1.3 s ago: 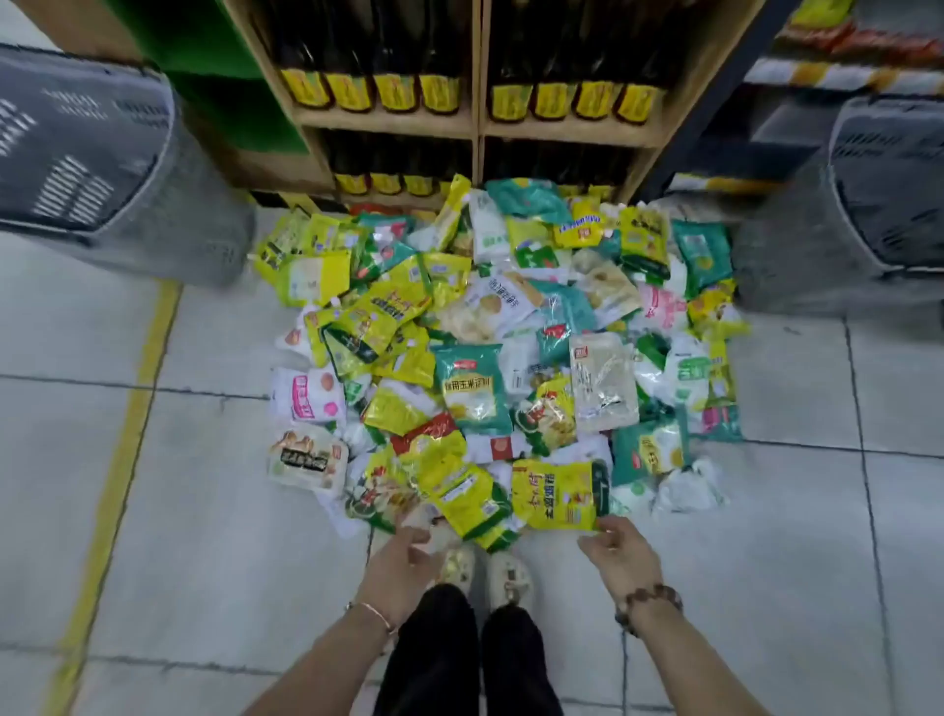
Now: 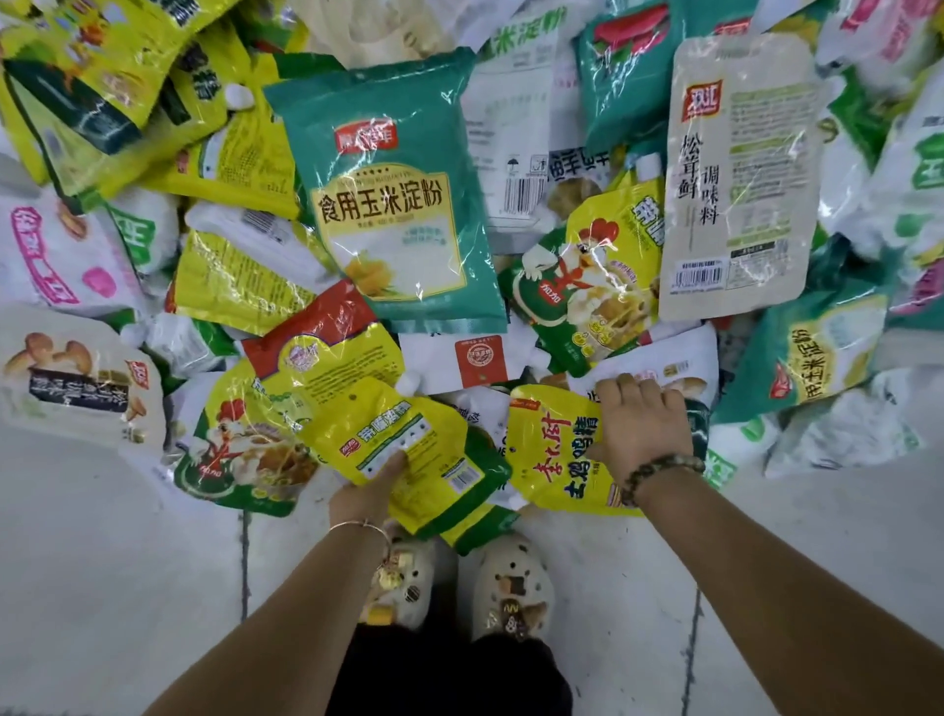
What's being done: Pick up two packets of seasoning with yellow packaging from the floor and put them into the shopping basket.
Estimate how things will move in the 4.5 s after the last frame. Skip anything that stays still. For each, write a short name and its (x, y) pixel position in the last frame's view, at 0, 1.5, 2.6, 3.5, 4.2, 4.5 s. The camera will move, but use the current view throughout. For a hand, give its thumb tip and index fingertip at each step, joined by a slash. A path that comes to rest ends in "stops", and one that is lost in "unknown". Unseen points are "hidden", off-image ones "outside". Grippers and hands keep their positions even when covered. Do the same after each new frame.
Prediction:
yellow and green spouted seasoning pouch with barcode: (406, 455) hidden hidden hidden hidden outside
yellow chicken bouillon pouch with red lettering and cartoon chef: (578, 450) hidden hidden hidden hidden outside

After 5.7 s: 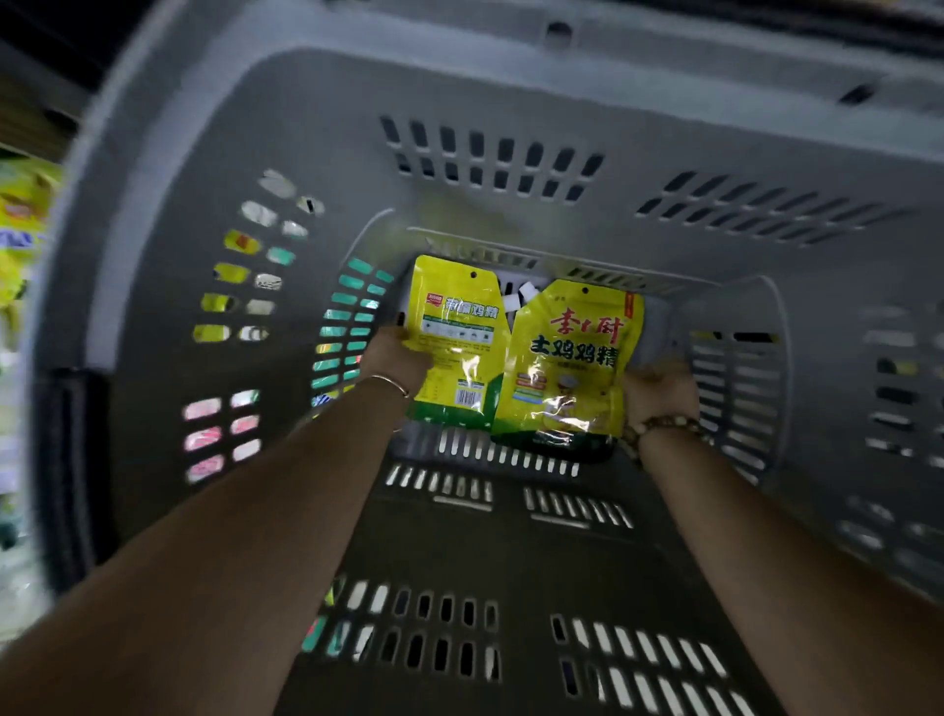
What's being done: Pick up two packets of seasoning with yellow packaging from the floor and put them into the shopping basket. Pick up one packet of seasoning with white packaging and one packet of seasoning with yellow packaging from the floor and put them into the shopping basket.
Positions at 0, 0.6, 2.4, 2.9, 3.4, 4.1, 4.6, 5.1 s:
yellow and green spouted seasoning pouch with barcode: (457, 341) (455, 291) stops
yellow chicken bouillon pouch with red lettering and cartoon chef: (568, 366) (583, 309) stops
white corn starch bag with green label: outside outside (237, 541) (245, 555) (107, 609) outside (138, 575) (432, 382)
yellow spouted chicken seasoning pouch with green logo: hidden outside (288, 562) (276, 535) (202, 612) outside (599, 660) (606, 434)
left hand: (426, 355)/(410, 337) outside/(17, 658) (239, 588)/(162, 559) (211, 578)/(180, 590) (25, 630)/(38, 628) outside outside/(9, 542) (393, 363)/(392, 364)
right hand: (627, 369)/(630, 364) (721, 612)/(710, 469) (282, 559)/(323, 555) (285, 551)/(301, 546) (221, 567)/(241, 551) outside (787, 510)/(774, 525) (659, 382)/(660, 373)

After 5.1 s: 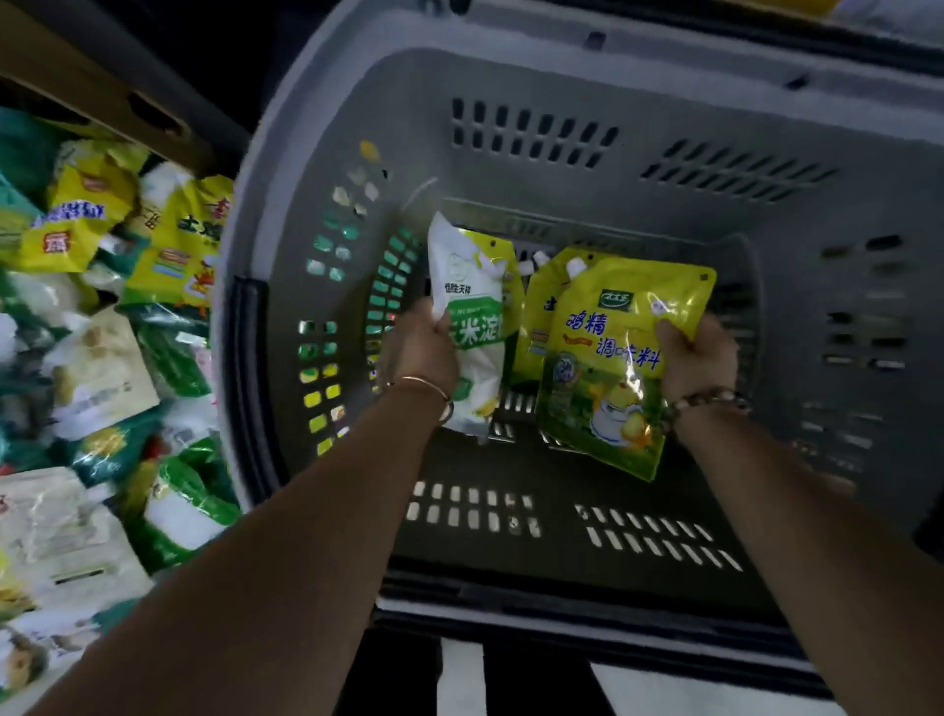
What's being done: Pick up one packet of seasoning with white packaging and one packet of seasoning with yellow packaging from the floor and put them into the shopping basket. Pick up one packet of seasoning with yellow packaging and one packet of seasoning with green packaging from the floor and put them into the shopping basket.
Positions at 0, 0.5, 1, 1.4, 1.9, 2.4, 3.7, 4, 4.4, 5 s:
yellow spouted chicken seasoning pouch with green logo: (619, 359) (572, 360) (563, 348) (564, 332) stops
yellow seasoning pouch with white hen picture: (344, 402) (344, 402) (344, 402) (344, 402) (344, 402) (344, 402) (339, 405) (332, 418) (280, 519) (246, 535)
teal corn starch bag with pale yellow label: hidden hidden hidden hidden hidden hidden (295, 474) (295, 474) (295, 474) (346, 444)
left hand: (438, 306)/(435, 310) (443, 325)/(440, 328) (484, 358)/(481, 293) (462, 355)/(482, 301) (496, 342)/(474, 303) (144, 513)/(72, 412) (252, 501)/(241, 488) (269, 491)/(267, 481) (270, 502)/(292, 513) (255, 539)/(242, 532)
right hand: (662, 318)/(662, 312) (604, 332)/(608, 324) (558, 370)/(583, 313) (552, 385)/(554, 324) (518, 377)/(535, 314) (329, 471)/(359, 351) (340, 425)/(372, 419) (342, 430)/(356, 427) (329, 539)/(315, 526) (319, 447)/(364, 405)

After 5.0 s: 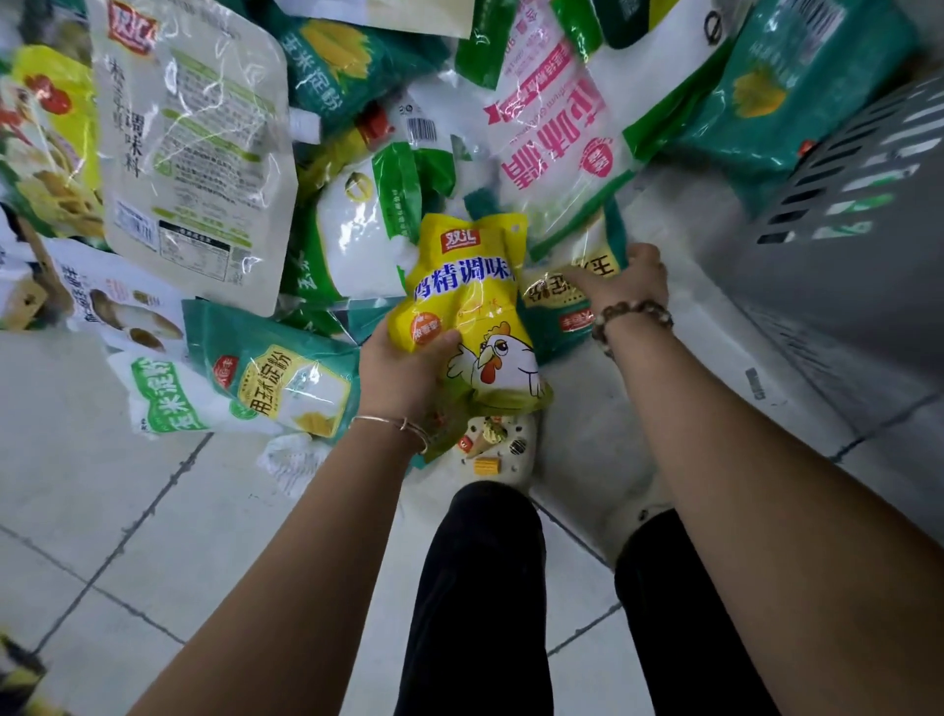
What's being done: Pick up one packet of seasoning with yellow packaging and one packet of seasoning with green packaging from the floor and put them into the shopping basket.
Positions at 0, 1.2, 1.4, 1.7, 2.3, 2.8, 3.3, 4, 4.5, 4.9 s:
yellow seasoning pouch with white hen picture: (472, 322) (291, 285) hidden hidden outside outside outside outside stops
teal corn starch bag with pale yellow label: (572, 283) (794, 273) hidden hidden outside outside outside outside outside outside
left hand: (462, 332)/(439, 313) (237, 358)/(135, 289) unknown
right hand: (557, 267)/(624, 250) (767, 369)/(830, 300) unknown

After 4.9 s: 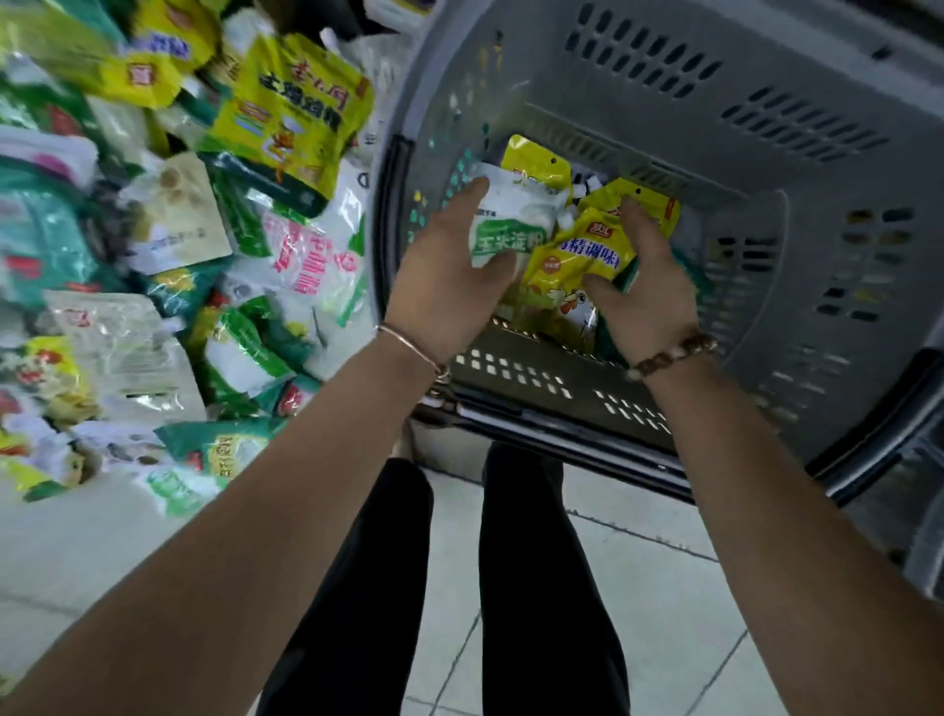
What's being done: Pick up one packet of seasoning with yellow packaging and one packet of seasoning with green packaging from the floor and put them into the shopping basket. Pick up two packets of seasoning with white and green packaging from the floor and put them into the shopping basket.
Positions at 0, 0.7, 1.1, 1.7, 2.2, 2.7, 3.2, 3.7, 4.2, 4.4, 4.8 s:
white and green MSG bag with pink lettering: (310, 258) (310, 258) (310, 258) (310, 258) (305, 260) (303, 280) (317, 309) (282, 335) (278, 342) (265, 348) (184, 391)
green and white corn starch bag with red logo: (350, 207) (350, 207) (350, 207) (350, 207) (350, 207) (350, 207) (350, 207) (350, 207) (343, 231) (332, 231) (344, 269)
left hand: (507, 248)/(478, 178) (221, 402)/(197, 368) (306, 422)/(290, 409) (314, 343)/(307, 331) (300, 310)/(303, 308) (295, 269)/(302, 291) (311, 296)/(311, 311) (287, 320)/(297, 336) (277, 323)/(291, 338) (264, 334)/(277, 350) (192, 388)/(197, 413)
right hand: (586, 273)/(629, 190) (283, 363)/(286, 309) (335, 341)/(345, 311) (352, 290)/(349, 301) (346, 274)/(353, 291) (354, 307)/(355, 322) (375, 327)/(374, 357) (348, 192)/(356, 173) (327, 219)/(362, 191) (331, 234)/(362, 212) (343, 276)/(365, 261)

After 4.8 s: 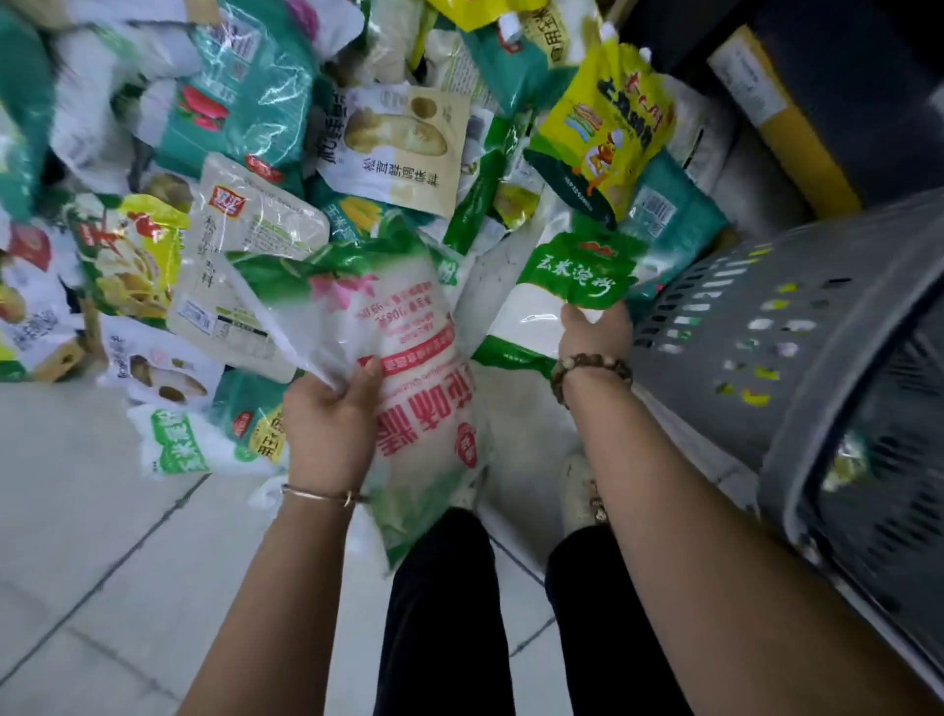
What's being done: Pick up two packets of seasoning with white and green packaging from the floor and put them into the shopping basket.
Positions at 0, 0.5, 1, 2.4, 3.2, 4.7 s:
white and green MSG bag with pink lettering: (391, 369) (390, 571) outside (842, 401) (852, 399) (852, 399)
green and white corn starch bag with red logo: (563, 292) (861, 326) outside (889, 450) (873, 440) (873, 440)
left hand: (373, 361)/(376, 399) (320, 472)/(364, 596) outside (827, 379)/(803, 311) (784, 443)/(860, 371) (376, 433)/(347, 376)
right hand: (576, 303)/(597, 296) (840, 373)/(862, 333) outside (912, 476)/(939, 468) (816, 450)/(860, 414) (481, 385)/(481, 338)

